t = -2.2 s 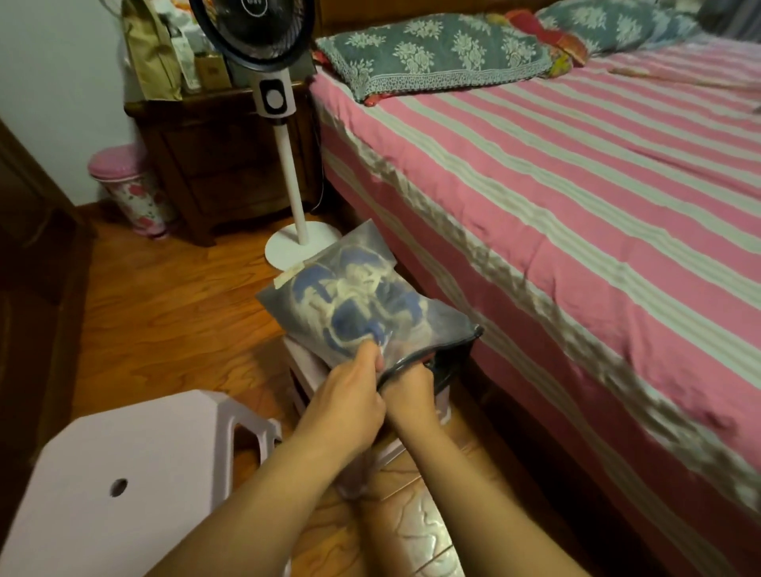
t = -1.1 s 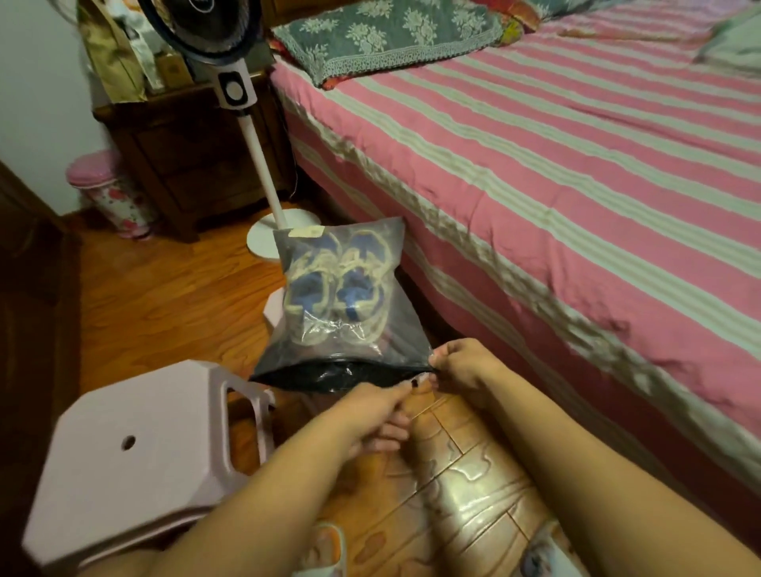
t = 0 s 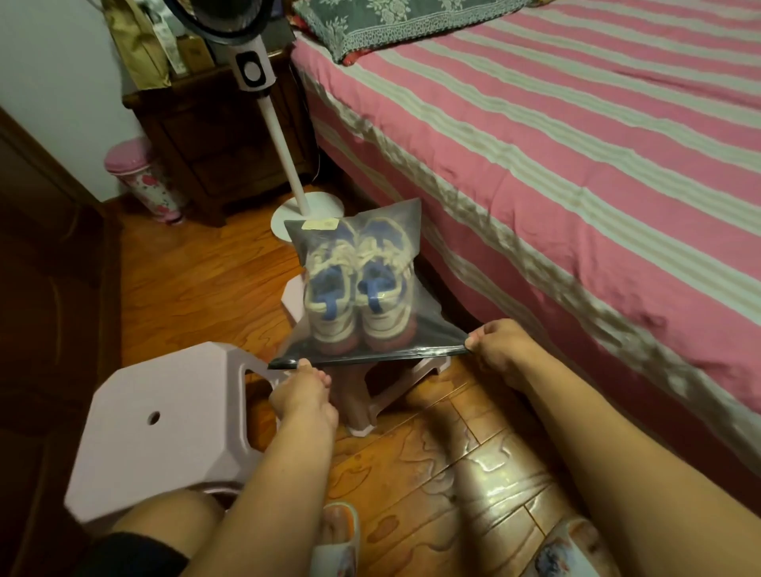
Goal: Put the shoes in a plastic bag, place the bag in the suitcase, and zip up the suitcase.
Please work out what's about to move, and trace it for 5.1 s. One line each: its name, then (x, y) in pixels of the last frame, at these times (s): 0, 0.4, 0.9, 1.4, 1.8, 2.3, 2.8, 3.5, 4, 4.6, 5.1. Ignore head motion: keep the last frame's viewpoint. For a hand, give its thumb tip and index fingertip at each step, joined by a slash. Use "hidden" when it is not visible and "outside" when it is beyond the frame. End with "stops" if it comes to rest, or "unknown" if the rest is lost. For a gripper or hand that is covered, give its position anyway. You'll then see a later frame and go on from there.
clear plastic bag with blue and white sneakers: (358, 289) (362, 291) (368, 276) hidden hidden hidden outside hidden hidden outside outside
left hand: (312, 364)/(316, 369) (276, 380)/(282, 380) (289, 319)/(284, 323) unknown
right hand: (468, 343)/(466, 349) (468, 335)/(467, 343) (412, 290)/(401, 289) unknown

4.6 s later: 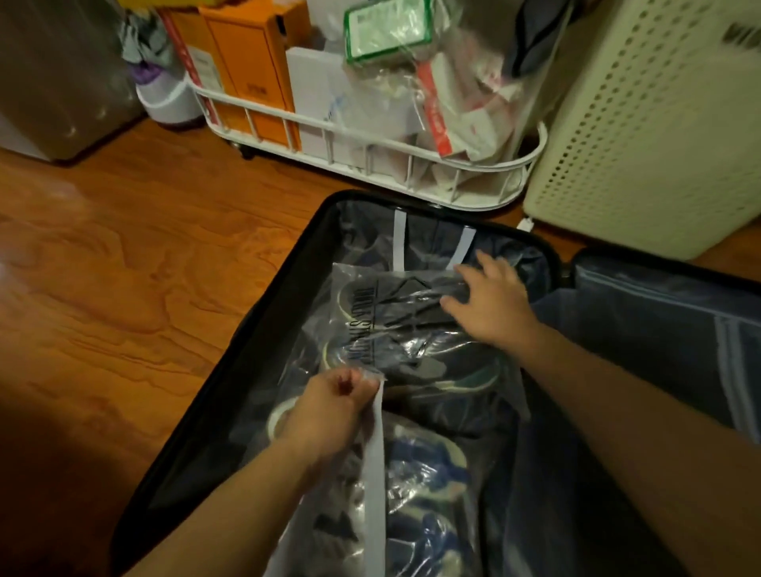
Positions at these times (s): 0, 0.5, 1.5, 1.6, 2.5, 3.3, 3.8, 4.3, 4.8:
gray suitcase strap with ring buckle: (373, 464) (374, 442) (358, 443) (354, 455) (359, 445) (369, 433) (362, 440) (365, 472) (390, 457)
gray suitcase strap with round clasp: (428, 250) (420, 264) (443, 260) (436, 264) (424, 249) (406, 252) (400, 251) (441, 261) (427, 283)
left hand: (375, 375)/(374, 404) (385, 386)/(378, 399) (358, 380)/(365, 379) (357, 374)/(369, 385) (353, 373)/(375, 381) (361, 363)/(366, 385) (354, 366)/(358, 374) (364, 386)/(371, 411) (400, 360)/(404, 370)
right hand: (439, 293)/(456, 264) (438, 286)/(438, 293) (459, 291)/(450, 288) (441, 295)/(432, 295) (428, 317)/(423, 327) (405, 275)/(397, 276) (393, 286)/(397, 289) (440, 308)/(421, 305) (425, 336)/(411, 324)

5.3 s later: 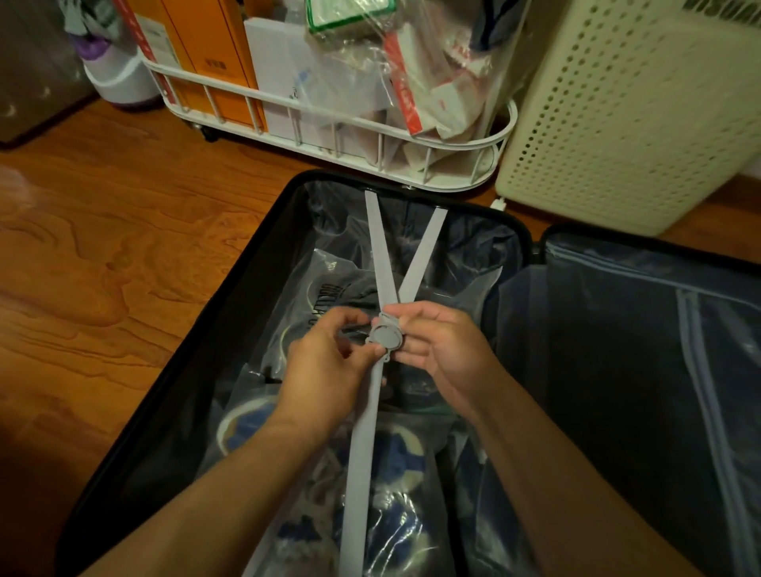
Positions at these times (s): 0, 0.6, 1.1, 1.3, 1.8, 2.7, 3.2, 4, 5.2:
black hard-shell suitcase: (505, 399) (505, 399) (505, 399) (505, 399) (505, 399) (428, 396) (502, 429) (461, 386) (339, 342)
gray suitcase strap with ring buckle: (364, 446) (374, 453) (374, 453) (354, 466) (313, 459) (313, 459) (313, 459) (313, 459) hidden
gray suitcase strap with round clasp: (397, 264) (399, 267) (397, 262) (384, 275) (384, 275) (384, 275) (384, 275) hidden hidden
left hand: (381, 344)/(372, 320) (385, 354)/(375, 344) (381, 352)/(376, 349) (369, 372)/(363, 344) outside/(337, 538) outside unknown
right hand: (401, 322)/(385, 314) (401, 325)/(385, 315) (399, 319)/(383, 310) (404, 313)/(390, 293) (528, 510)/(513, 465) outside outside unknown

